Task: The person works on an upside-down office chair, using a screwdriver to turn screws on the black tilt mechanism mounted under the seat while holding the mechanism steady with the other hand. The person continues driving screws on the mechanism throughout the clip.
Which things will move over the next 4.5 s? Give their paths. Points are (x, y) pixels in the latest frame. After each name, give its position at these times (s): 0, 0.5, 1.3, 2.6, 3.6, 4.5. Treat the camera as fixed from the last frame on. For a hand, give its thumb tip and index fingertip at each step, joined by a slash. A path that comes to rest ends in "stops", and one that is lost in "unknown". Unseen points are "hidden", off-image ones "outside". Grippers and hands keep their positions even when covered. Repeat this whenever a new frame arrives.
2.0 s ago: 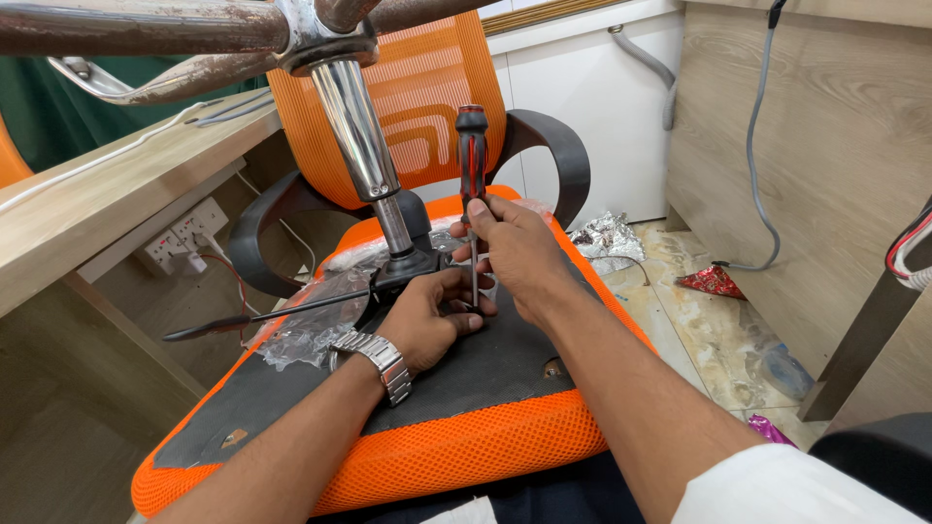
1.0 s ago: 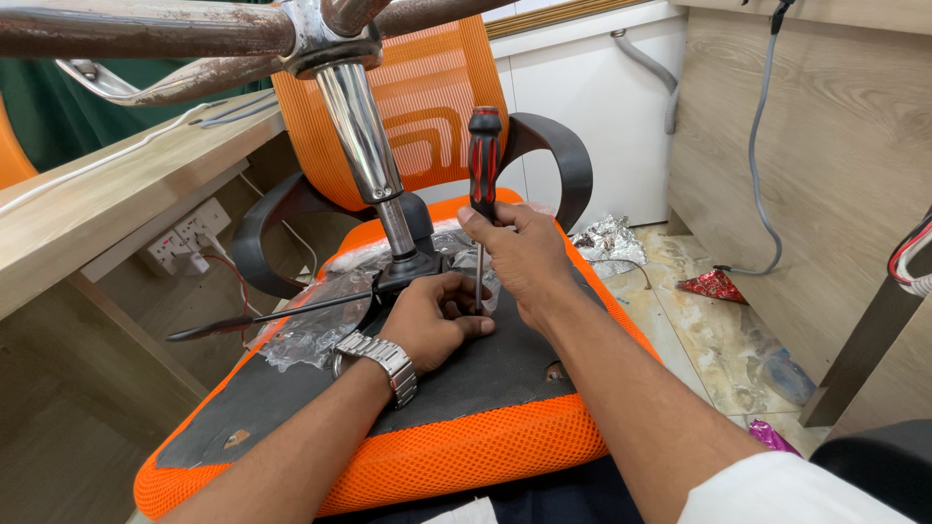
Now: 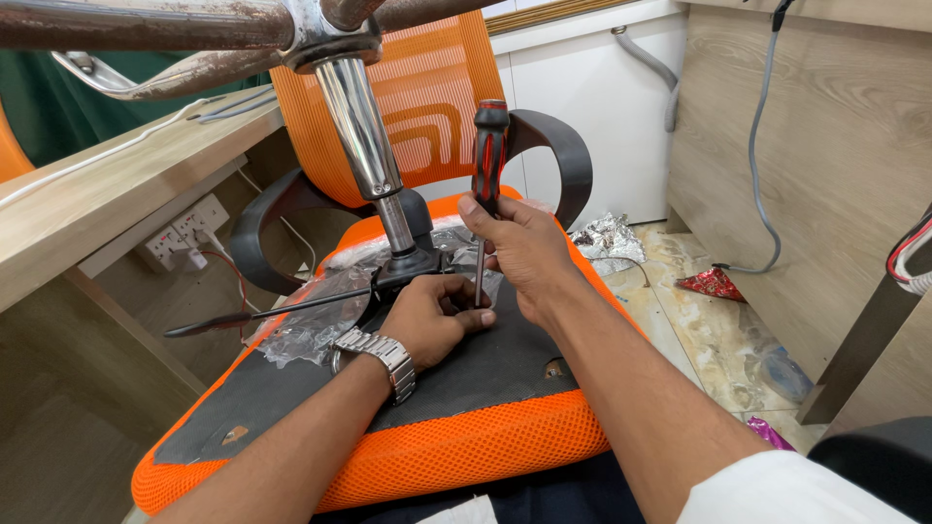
red and black screwdriver: (486, 183) (478, 184) (480, 182) (479, 186) (460, 192) (455, 186)
left hand: (487, 323)/(481, 311) (489, 327)/(478, 311) (490, 323)/(489, 301) (483, 329)/(475, 299) (476, 292)/(483, 289) (482, 300)/(486, 295)
right hand: (462, 202)/(462, 224) (459, 205)/(458, 226) (479, 196)/(464, 221) (453, 229)/(458, 217) (461, 251)/(462, 239) (456, 198)/(444, 230)

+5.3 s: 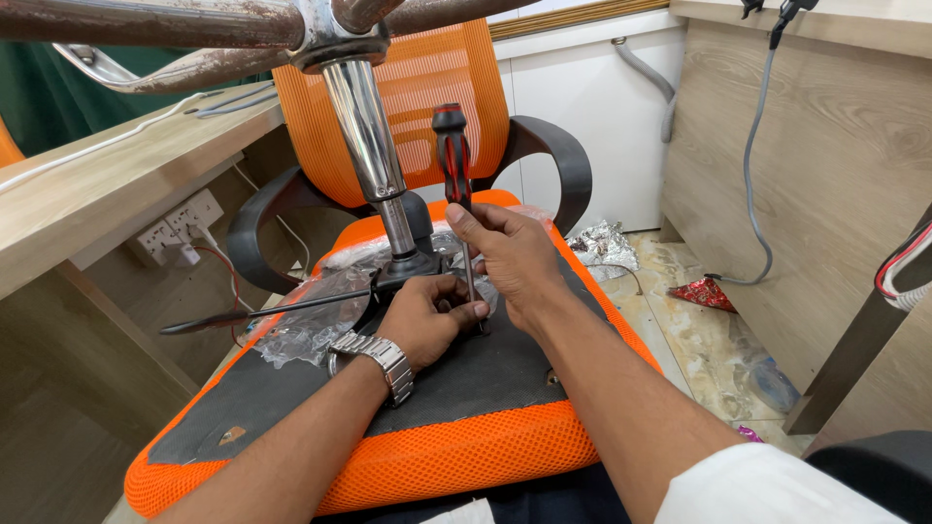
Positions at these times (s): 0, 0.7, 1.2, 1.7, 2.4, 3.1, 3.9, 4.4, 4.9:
red and black screwdriver: (459, 189) (479, 182) (475, 134) (502, 172) (484, 163) (456, 154) (464, 189) stops
left hand: (483, 310)/(475, 311) (480, 206)/(460, 235) (560, 281)/(620, 342) (568, 282)/(629, 319) (621, 306)/(697, 330) (532, 300)/(669, 341) (441, 368)/(445, 371) (432, 392)/(436, 376) (479, 301)/(483, 292)
right hand: (453, 211)/(449, 226) (469, 199)/(455, 227) (456, 202)/(444, 232) (444, 197)/(433, 226) (424, 202)/(415, 228) (458, 200)/(444, 222) (456, 214)/(455, 217) (440, 235)/(457, 221) (460, 228)/(456, 231)

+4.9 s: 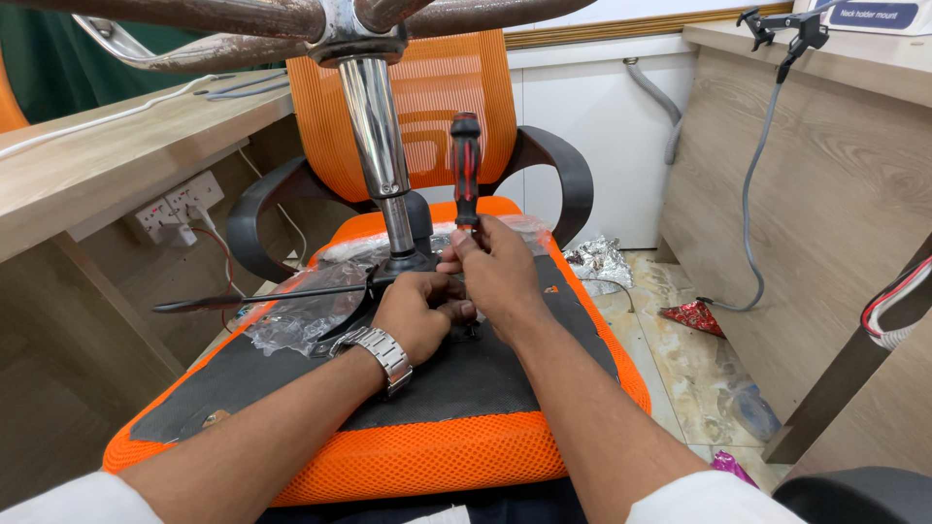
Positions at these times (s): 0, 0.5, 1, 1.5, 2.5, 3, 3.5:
left hand: (469, 307)/(473, 299) (468, 311)/(475, 300) (471, 316)/(482, 300) (471, 331)/(485, 295) (472, 327)/(481, 304) (468, 328)/(475, 312) (477, 332)/(457, 326)
right hand: (455, 234)/(451, 237) (444, 250)/(452, 225) (463, 213)/(453, 236) (467, 212)/(455, 237) (449, 236)/(460, 216) (462, 209)/(459, 243) (452, 211)/(441, 229)

